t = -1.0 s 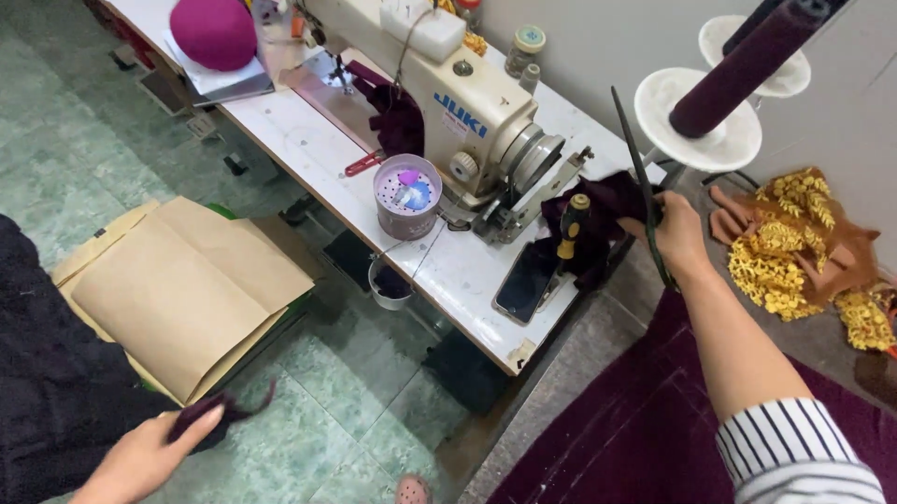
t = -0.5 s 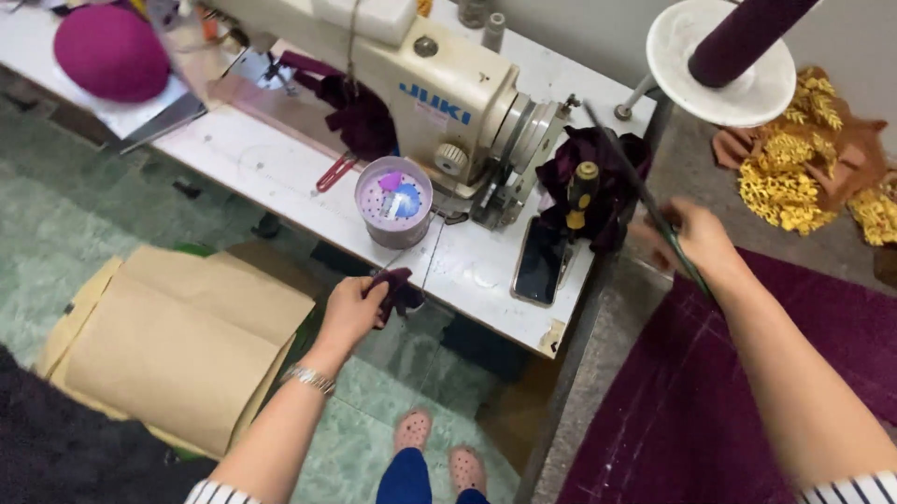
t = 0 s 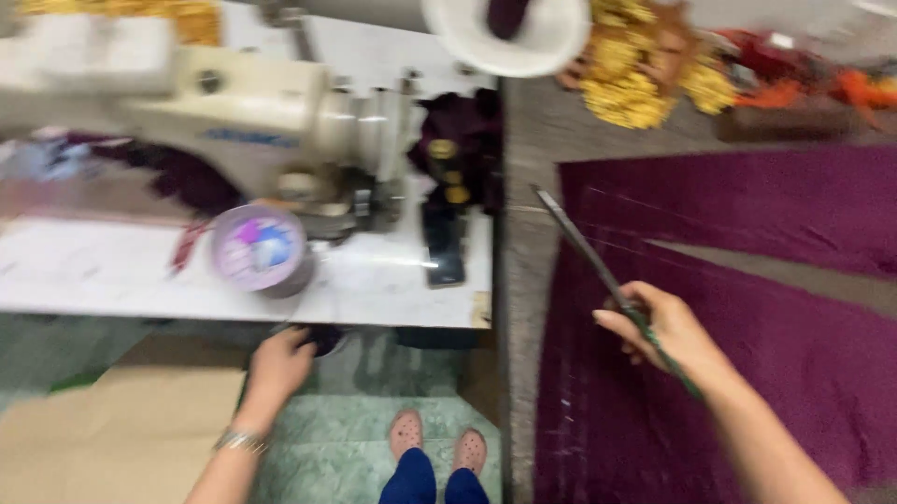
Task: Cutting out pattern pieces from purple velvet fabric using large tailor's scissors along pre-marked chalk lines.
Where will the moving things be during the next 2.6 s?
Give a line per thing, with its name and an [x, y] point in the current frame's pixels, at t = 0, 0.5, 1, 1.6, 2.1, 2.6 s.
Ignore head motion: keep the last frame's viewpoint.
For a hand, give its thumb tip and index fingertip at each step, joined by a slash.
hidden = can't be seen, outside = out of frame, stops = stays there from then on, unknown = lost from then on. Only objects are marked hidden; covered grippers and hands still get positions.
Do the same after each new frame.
green-handled tailor's scissors: [619, 298] [721, 429] outside outside outside outside
left hand: [311, 347]/[312, 336] [423, 363]/[423, 360] [676, 445]/[674, 437] outside/[894, 436] outside [781, 357]/[766, 349]
right hand: [597, 316]/[611, 315] [700, 446]/[723, 446] outside outside outside outside

